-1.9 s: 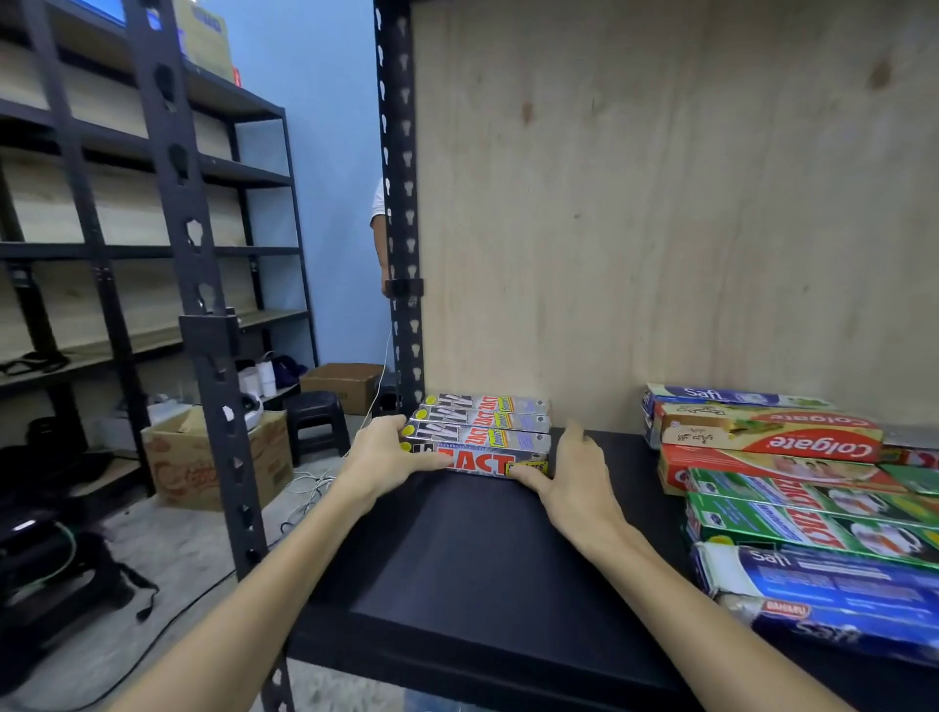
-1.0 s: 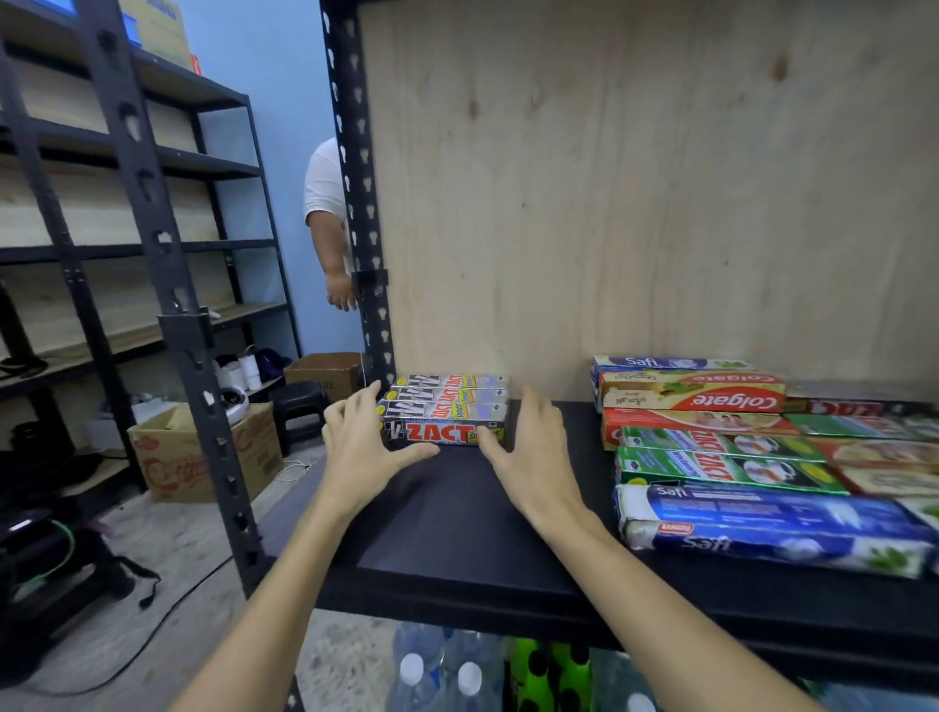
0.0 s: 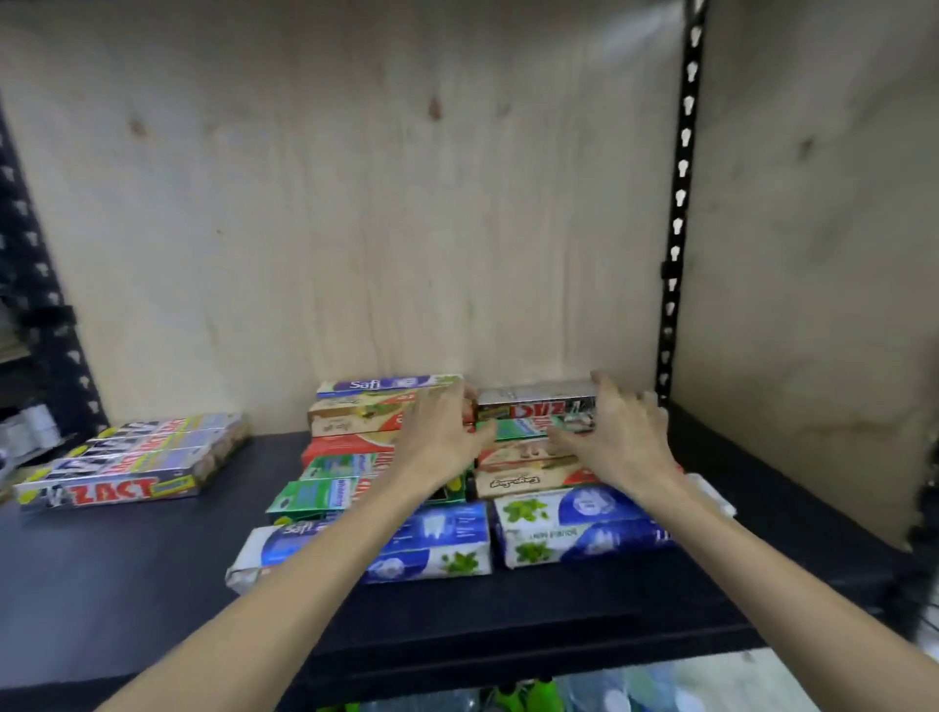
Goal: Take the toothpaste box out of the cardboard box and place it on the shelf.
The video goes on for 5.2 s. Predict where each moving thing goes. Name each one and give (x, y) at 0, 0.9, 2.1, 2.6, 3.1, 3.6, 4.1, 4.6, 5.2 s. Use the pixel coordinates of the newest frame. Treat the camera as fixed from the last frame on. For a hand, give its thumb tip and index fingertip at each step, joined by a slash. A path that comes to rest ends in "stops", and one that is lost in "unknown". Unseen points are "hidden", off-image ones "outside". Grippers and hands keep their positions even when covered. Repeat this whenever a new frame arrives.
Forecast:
silver Zact toothpaste box: (536, 401) (550, 387) (271, 456) (129, 506) (115, 536) (28, 586) outside (56, 579) (113, 517)
left hand: (495, 422)/(479, 403) (506, 388)/(492, 386) (173, 479)/(147, 443) outside outside outside outside outside (24, 539)/outside
right hand: (548, 424)/(598, 376) (570, 382)/(592, 374) (313, 493)/(345, 452) (160, 500)/(225, 451) (114, 560)/(172, 492) (12, 579)/(64, 600) (58, 628)/outside (65, 589)/(132, 494) (106, 546)/(171, 497)

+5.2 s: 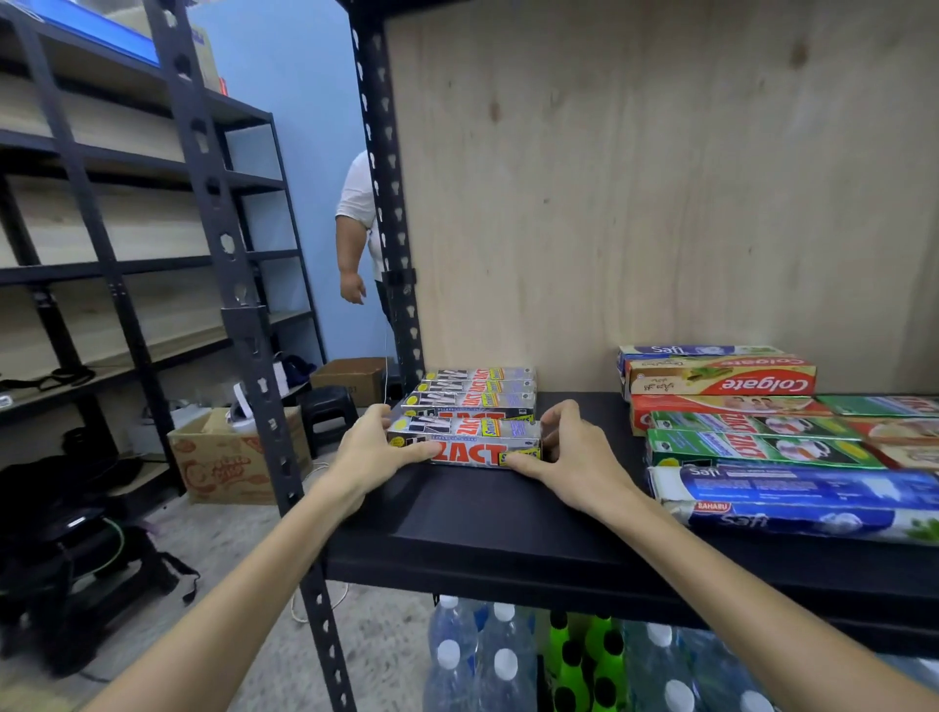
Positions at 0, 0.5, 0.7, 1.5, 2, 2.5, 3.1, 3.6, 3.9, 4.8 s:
silver Zact toothpaste box: (467, 442) (463, 434) (465, 434) (465, 434) (443, 437) stops
red and gold Colgate toothpaste box: (722, 379) (722, 379) (722, 379) (722, 379) (722, 379) (722, 379) (717, 376) (765, 364) (899, 431) outside
blue Safi toothpaste box: (698, 354) (698, 354) (698, 354) (698, 354) (698, 354) (698, 354) (703, 350) (752, 330) (873, 386) outside
left hand: (440, 445)/(392, 408) (438, 429)/(416, 408) (440, 430)/(411, 402) (448, 441)/(388, 389) (541, 432)/(530, 406) (682, 381)/(654, 367) (685, 388)/(661, 355) (731, 375)/(686, 340) (876, 443)/(799, 396) (936, 403)/(824, 371)
right hand: (506, 460)/(543, 428) (500, 443)/(525, 407) (499, 442)/(526, 405) (508, 437)/(529, 409) (613, 433)/(631, 377) (820, 386)/(839, 350) (765, 379)/(782, 356) (844, 369)/(856, 324) outside outside

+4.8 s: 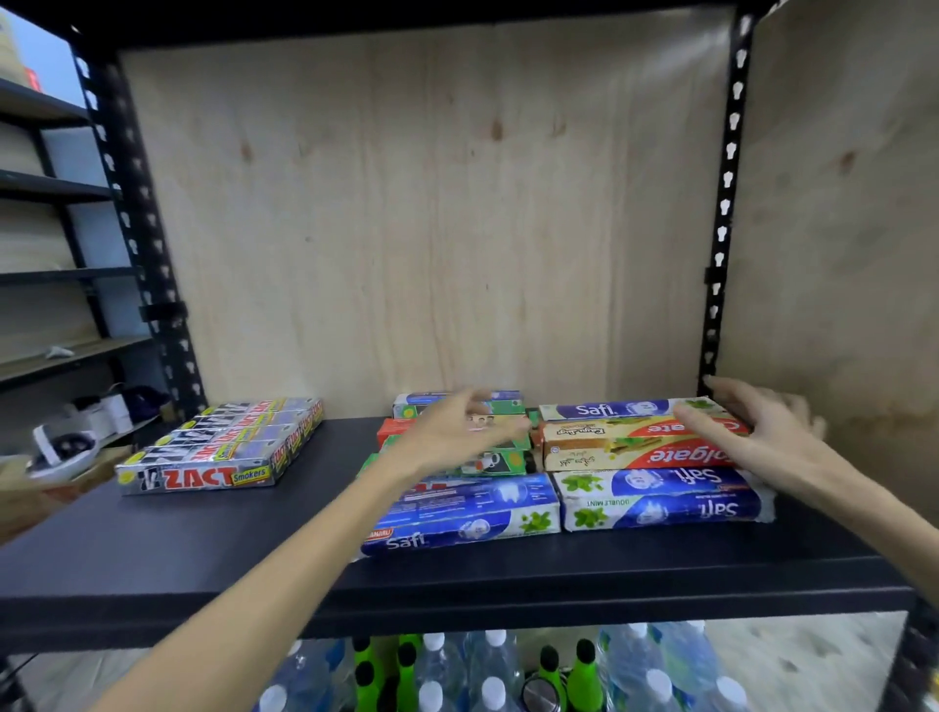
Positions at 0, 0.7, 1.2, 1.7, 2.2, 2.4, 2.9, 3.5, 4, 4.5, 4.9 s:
red and gold Colgate toothpaste box: (641, 443) (597, 438) stops
blue Safi toothpaste box: (628, 411) (677, 422) stops
blue Safi toothpaste box: (448, 401) (434, 381) (433, 377) (433, 383) (433, 387) (429, 390) (427, 390) (428, 386) (380, 386) (366, 390) (372, 398)
left hand: (534, 420)/(498, 394) (405, 392)/(401, 405) (413, 376)/(410, 382) (399, 381)/(388, 376) (383, 380)/(380, 395) (378, 374)/(382, 401) (388, 394)/(382, 380) (392, 403)/(385, 379) (340, 396)/(324, 387) (330, 397)/(315, 389) (331, 397)/(317, 390)
right hand: (684, 409)/(701, 385) (505, 386)/(523, 391) (499, 376)/(518, 385) (498, 377)/(520, 381) (497, 371)/(513, 393) (493, 365)/(513, 391) (493, 360)/(517, 392) (485, 402)/(505, 368) (430, 384)/(454, 367) (414, 389)/(435, 381) (420, 394)/(445, 395)

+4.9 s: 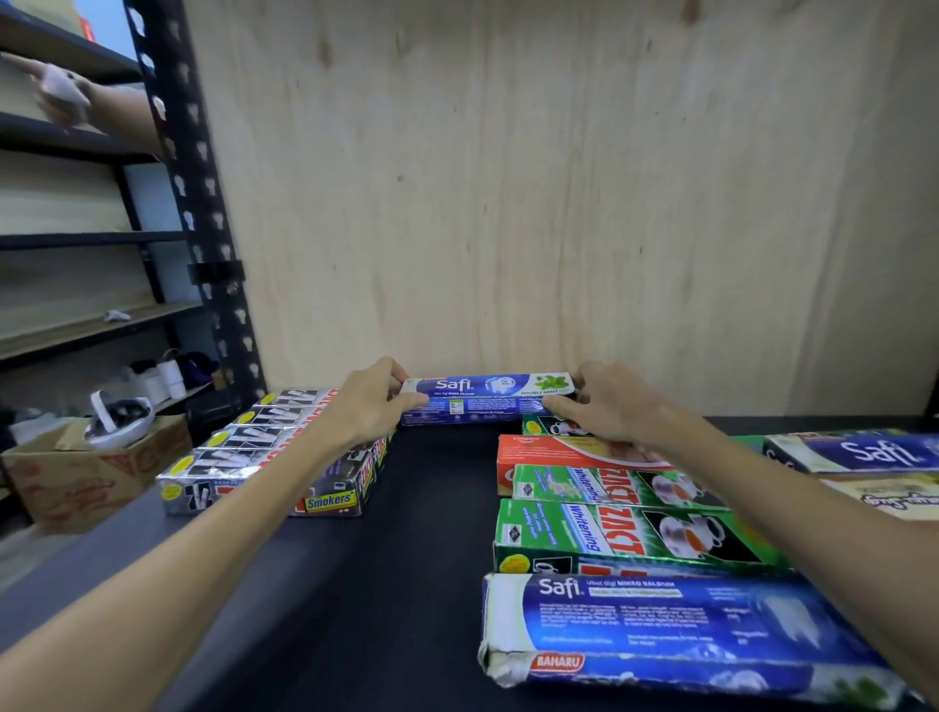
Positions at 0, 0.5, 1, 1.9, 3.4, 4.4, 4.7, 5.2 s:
red and gold Colgate toothpaste box: (889, 496) (889, 496) (889, 496) (889, 496) outside (937, 477) stops
blue Safi toothpaste box: (873, 452) (873, 452) (873, 452) (873, 452) (890, 435) (906, 434) stops
blue Safi toothpaste box with crumpled end: (687, 636) (687, 636) (687, 636) (687, 636) (687, 636) (787, 662) (753, 662) (524, 624)
left hand: (424, 391)/(403, 381) (425, 402)/(404, 386) (431, 421)/(409, 389) (586, 442)/(565, 384) (651, 451)/(595, 393) outside/(646, 571) (630, 650)/(583, 569) (374, 537)/(384, 559)
right hand: (544, 395)/(572, 396) (534, 401)/(575, 410) (534, 397)/(574, 406) (676, 381)/(670, 319) (847, 400)/(829, 366) outside/(933, 628) outside/(907, 630) outside/(673, 611)

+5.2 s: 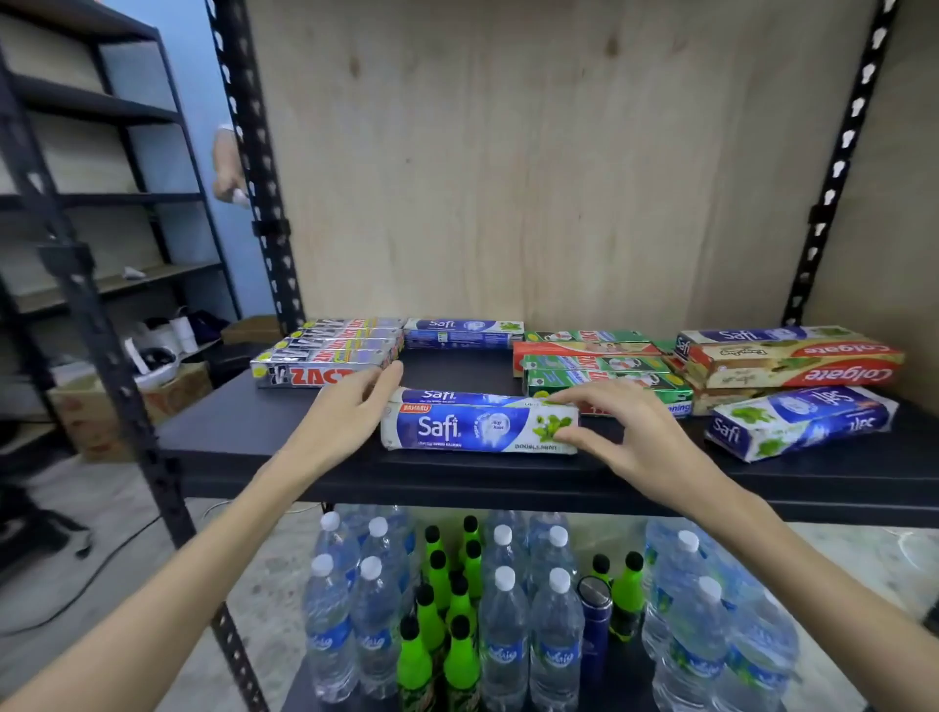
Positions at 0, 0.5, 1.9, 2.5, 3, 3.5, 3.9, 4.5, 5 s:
blue Safi toothpaste box with crumpled end: (481, 423) (470, 417) (463, 335) (469, 346) (469, 351) (461, 354) (463, 356) stops
left hand: (401, 366)/(404, 390) (402, 428)/(405, 395) (421, 321)/(419, 309) (429, 337)/(426, 320) (429, 346)/(423, 324) (422, 346)/(419, 325) (419, 345)/(413, 339) (439, 354)/(441, 330) (445, 354)/(452, 333)
right hand: (558, 431)/(552, 399) (529, 437)/(533, 376) (498, 337)/(506, 326) (505, 340)/(515, 327) (496, 340)/(513, 326) (490, 340)/(506, 331) (496, 339)/(507, 339) (495, 341)/(513, 306) (526, 317)/(522, 328)

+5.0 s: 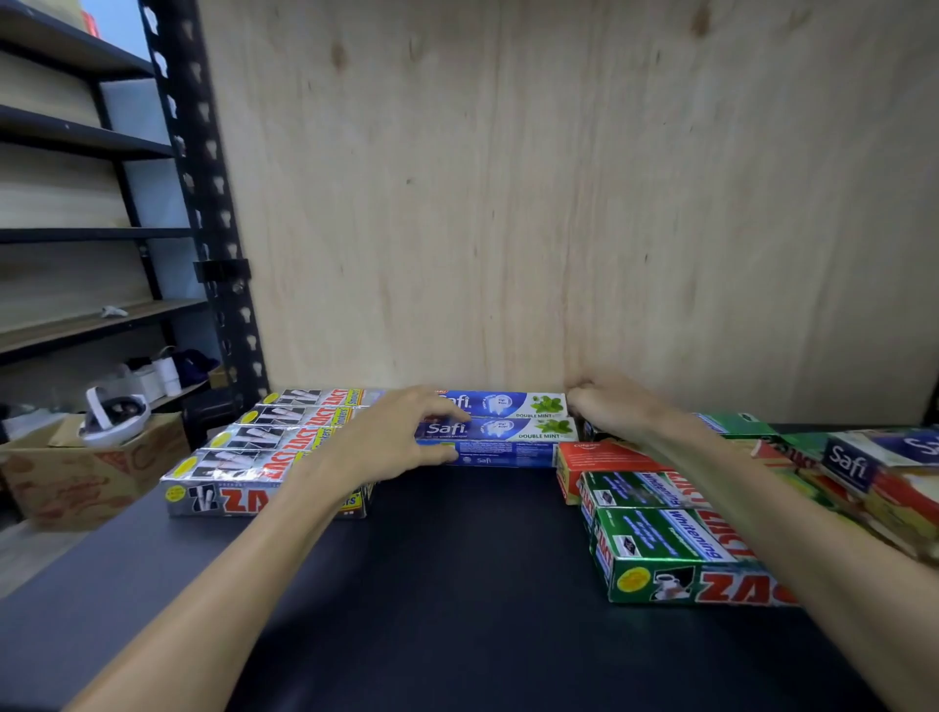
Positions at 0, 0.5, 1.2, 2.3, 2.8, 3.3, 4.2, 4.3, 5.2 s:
blue Safi toothpaste box: (892, 452) (892, 452) (892, 452) (892, 452) (892, 452) (892, 452) (833, 416) (821, 398) (462, 415)
left hand: (458, 452)/(468, 418) (456, 449)/(470, 418) (408, 397)/(428, 392) (436, 445)/(440, 415) (480, 426)/(464, 379) (689, 450)/(632, 379) (900, 425)/(849, 443) (895, 417)/(844, 415) (372, 423)/(358, 392)
right hand: (575, 397)/(568, 410) (558, 395)/(563, 381) (551, 403)/(563, 401) (554, 418)/(560, 415) (569, 405)/(582, 370) (772, 435)/(802, 358) outside outside (529, 447)/(569, 430)

